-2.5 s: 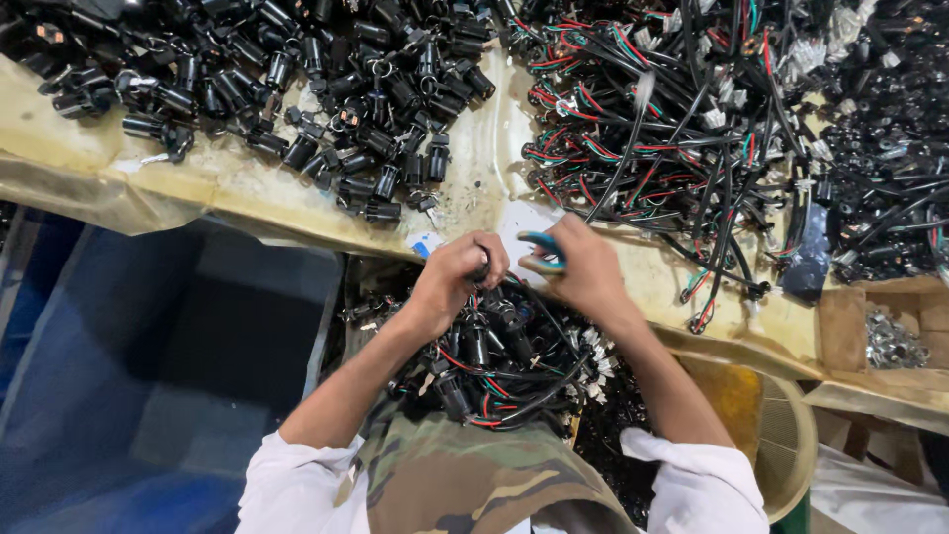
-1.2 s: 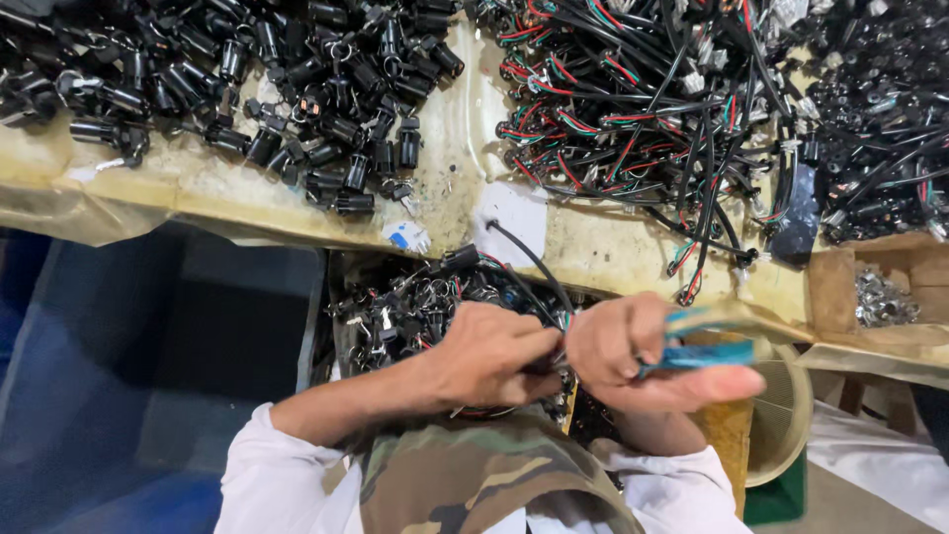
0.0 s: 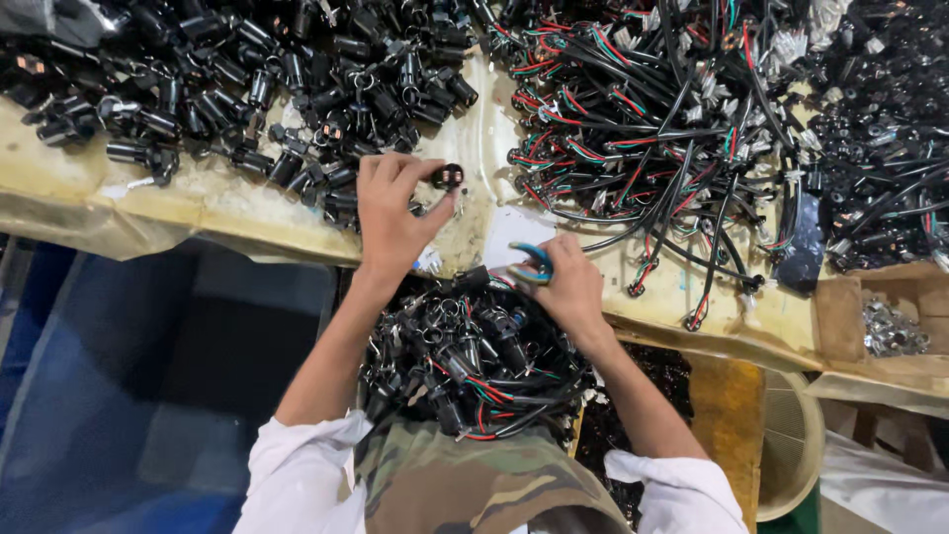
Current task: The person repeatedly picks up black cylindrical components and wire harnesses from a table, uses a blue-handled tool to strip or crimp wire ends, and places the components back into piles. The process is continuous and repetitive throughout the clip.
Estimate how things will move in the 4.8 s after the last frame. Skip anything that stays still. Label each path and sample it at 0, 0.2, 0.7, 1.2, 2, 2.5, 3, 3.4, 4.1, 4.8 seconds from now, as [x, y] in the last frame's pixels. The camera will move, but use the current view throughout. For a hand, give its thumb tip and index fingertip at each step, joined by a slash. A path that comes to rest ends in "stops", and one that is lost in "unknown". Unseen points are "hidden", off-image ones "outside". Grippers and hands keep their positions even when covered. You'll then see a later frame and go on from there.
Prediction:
blue-handled pliers: [534, 264] [537, 254] [623, 356] [686, 368] [533, 219] [514, 219] [532, 253] [523, 264] [566, 347] [661, 359]
black cylindrical key switch: [446, 177] [474, 212] [522, 327] [541, 368] hidden hidden hidden hidden hidden hidden
black wire harness: [630, 230] [628, 236] [600, 207] [540, 277] hidden hidden hidden hidden hidden hidden
black cylindrical key switch: [399, 180] [399, 180] [399, 180] [399, 180] [399, 180] [446, 210] [486, 266] [487, 276] [513, 360] [537, 369]
black wire harness: hidden hidden hidden hidden hidden hidden [626, 225] [619, 217] [515, 259] [562, 282]
left hand: [447, 193]/[434, 164] [470, 220]/[478, 197] [529, 350]/[547, 318] [546, 377]/[544, 352] [465, 343]/[483, 303] [447, 231]/[444, 197] [496, 280]/[486, 243] [473, 258]/[505, 273] [532, 387]/[530, 357] [550, 388]/[539, 364]
right hand: [518, 270]/[544, 247] [536, 270]/[547, 244] [560, 338]/[572, 321] [694, 399]/[632, 368] [519, 211]/[529, 201] [515, 222]/[522, 201] [530, 266]/[535, 240] [522, 272]/[528, 248] [543, 377]/[540, 345] [721, 393]/[631, 376]

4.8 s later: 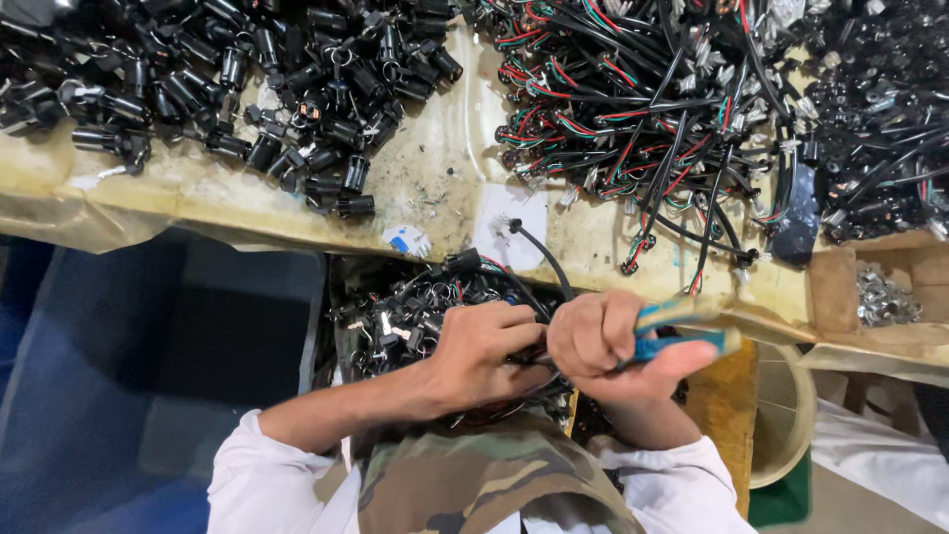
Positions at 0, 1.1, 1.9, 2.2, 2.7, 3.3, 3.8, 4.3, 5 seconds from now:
blue-handled pliers: [652, 338] [520, 237] [594, 259] [639, 323] [582, 301] [649, 296] [624, 267] [548, 268] [628, 123]
black cylindrical key switch: [356, 172] [379, 207] [502, 306] [519, 318] [507, 306] [534, 352] [487, 288] [499, 281] [352, 192]
black wire harness: hidden [587, 175] [597, 204] [629, 226] [576, 230] [582, 283] [549, 253] [565, 227] [439, 159]
left hand: [542, 371]/[529, 346] [393, 228]/[380, 192] [532, 330]/[527, 299] [540, 345]/[536, 315] [529, 327]/[518, 309] [551, 364]/[529, 344] [507, 307]/[507, 279] [516, 298]/[510, 273] [416, 201]/[413, 171]
right hand: [713, 371]/[622, 356] [523, 244]/[524, 221] [559, 268]/[578, 252] [568, 348]/[584, 315] [559, 328]/[571, 299] [701, 285]/[631, 314] [577, 267]/[573, 260] [508, 264]/[517, 267] [613, 114]/[637, 99]

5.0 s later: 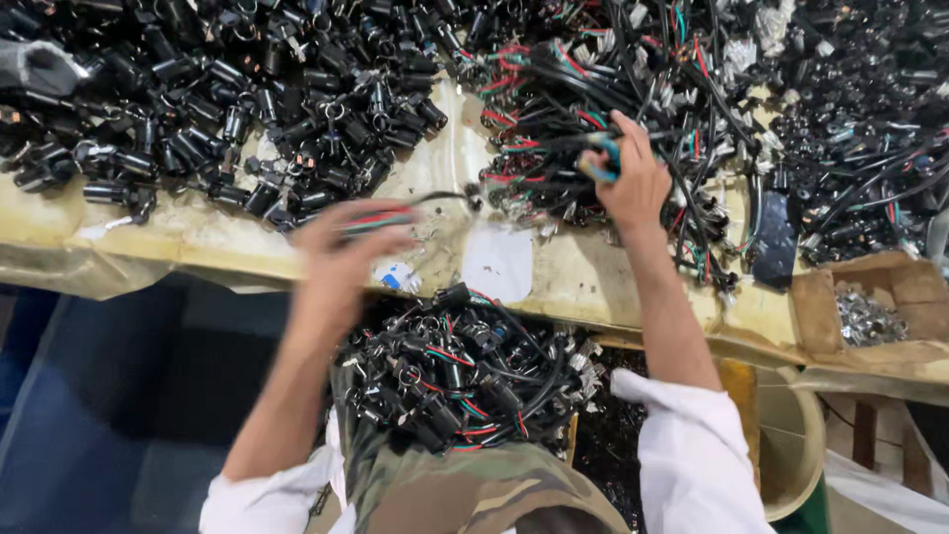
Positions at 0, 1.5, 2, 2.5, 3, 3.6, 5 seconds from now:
blue-handled pliers: [602, 160] [540, 271] [529, 283] [513, 298] [529, 274] [550, 319] [661, 371]
black cylindrical key switch: hidden hidden [488, 74] [485, 220] [475, 289] [498, 365] [527, 414]
black wire harness: hidden [607, 226] [608, 181] [576, 203] [584, 190] [501, 257] [548, 323]
left hand: [401, 239]/[399, 211] [455, 141]/[440, 101] [487, 98]/[479, 72] [505, 233]/[492, 194] [498, 307]/[502, 284] [507, 388]/[499, 362] [537, 427]/[531, 394]
right hand: [588, 152]/[609, 139] [525, 284]/[536, 256] [522, 284]/[531, 261] [517, 305]/[498, 275] [520, 293]/[531, 259] [507, 356]/[518, 331] [730, 396]/[631, 407]

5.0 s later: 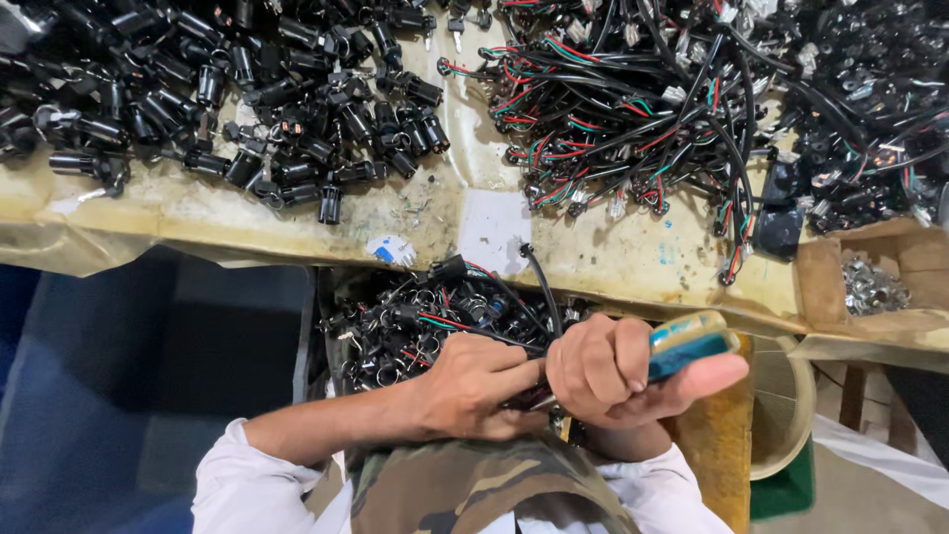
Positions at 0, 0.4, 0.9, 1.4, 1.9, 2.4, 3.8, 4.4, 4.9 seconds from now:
blue-handled pliers: [667, 353] [673, 366] [554, 206] [731, 97] [474, 230] [497, 234] [643, 305] [575, 141] [763, 49]
black wire harness: [549, 301] [545, 306] [545, 362] hidden hidden hidden hidden hidden hidden
black cylindrical key switch: hidden hidden hidden [423, 122] [418, 224] [439, 244] [524, 355] hidden hidden
black wire harness: hidden hidden hidden [617, 124] [559, 184] [575, 169] [515, 270] hidden hidden
left hand: [537, 408]/[530, 375] [548, 417]/[526, 392] [435, 452]/[509, 390] [439, 141]/[437, 109] [407, 209]/[427, 224] [460, 260]/[470, 234] [543, 372]/[523, 348] [451, 223]/[483, 191] [416, 150]/[424, 132]
right hand: [739, 380]/[634, 390] [724, 383]/[638, 392] [564, 208]/[560, 190] [676, 97]/[642, 100] [483, 235]/[479, 216] [502, 245]/[500, 224] [689, 300]/[617, 328] [571, 153]/[584, 134] [736, 44]/[736, 39]

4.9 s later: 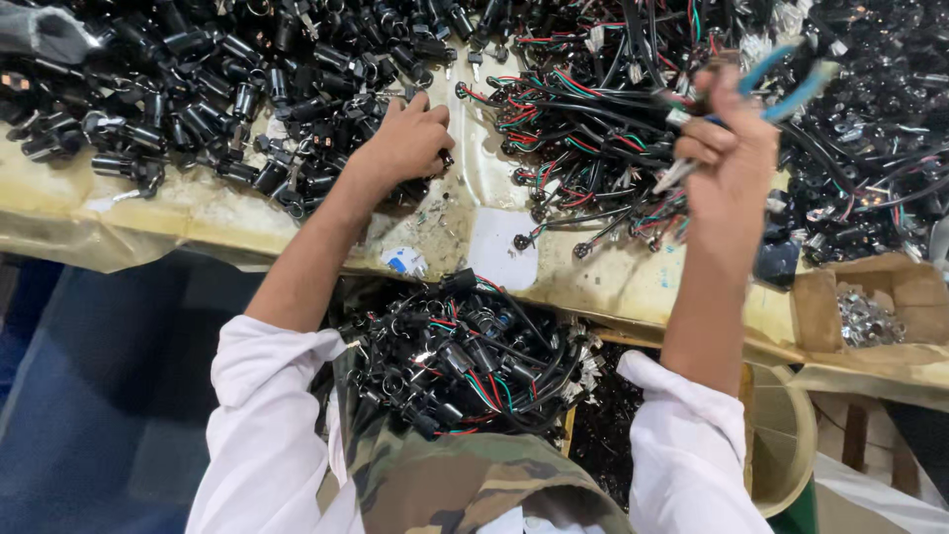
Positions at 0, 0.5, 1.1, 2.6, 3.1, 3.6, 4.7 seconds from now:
blue-handled pliers: [756, 92] [768, 147] [505, 260] [563, 227] [540, 254] [509, 256] [671, 382]
black cylindrical key switch: [440, 156] [444, 172] [448, 232] hidden hidden hidden hidden
black wire harness: [682, 107] [635, 153] [541, 168] [580, 417] hidden hidden hidden
black cylindrical key switch: hidden hidden hidden hidden [413, 192] [462, 256] [537, 370]
black wire harness: hidden hidden hidden hidden [604, 224] [604, 238] [575, 297]
left hand: [433, 170]/[442, 154] [451, 171]/[461, 162] [465, 240]/[466, 230] [467, 440]/[481, 423] [411, 212]/[421, 191] [484, 279]/[466, 238] [561, 393]/[560, 347]
right hand: [732, 86]/[732, 82] [631, 154]/[634, 148] [507, 273]/[510, 250] [540, 251]/[541, 220] [513, 263]/[517, 246] [509, 254]/[515, 239] [724, 403]/[630, 389]

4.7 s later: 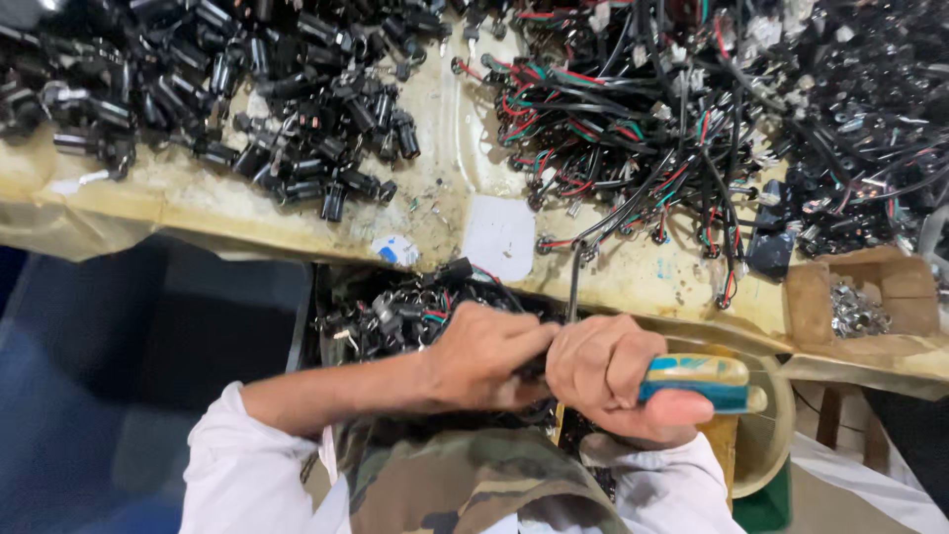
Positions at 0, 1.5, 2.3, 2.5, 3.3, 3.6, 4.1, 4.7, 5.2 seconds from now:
blue-handled pliers: [675, 383] [506, 245] [667, 321] [557, 328] [572, 320] [556, 301] [586, 338] [688, 365] [748, 291]
black cylindrical key switch: [406, 139] [427, 114] [492, 271] [498, 321] [505, 317] [496, 316] [505, 350] [526, 368] [465, 422]
black wire harness: hidden [582, 208] [630, 224] [568, 205] [568, 194] [510, 233] [508, 262] [526, 282] [561, 361]
left hand: [558, 388]/[558, 342] [435, 129]/[435, 100] [516, 298]/[512, 266] [513, 361]/[519, 334] [530, 344]/[528, 316] [517, 342]/[499, 316] [525, 374]/[504, 342] [530, 370]/[517, 349] [488, 429]/[504, 411]
right hand: [731, 407]/[631, 387] [515, 259]/[511, 225] [581, 310]/[602, 293] [537, 342]/[530, 322] [539, 317]/[545, 298] [499, 304]/[522, 291] [524, 361]/[539, 334] [776, 425]/[665, 375] [694, 286]/[675, 280]

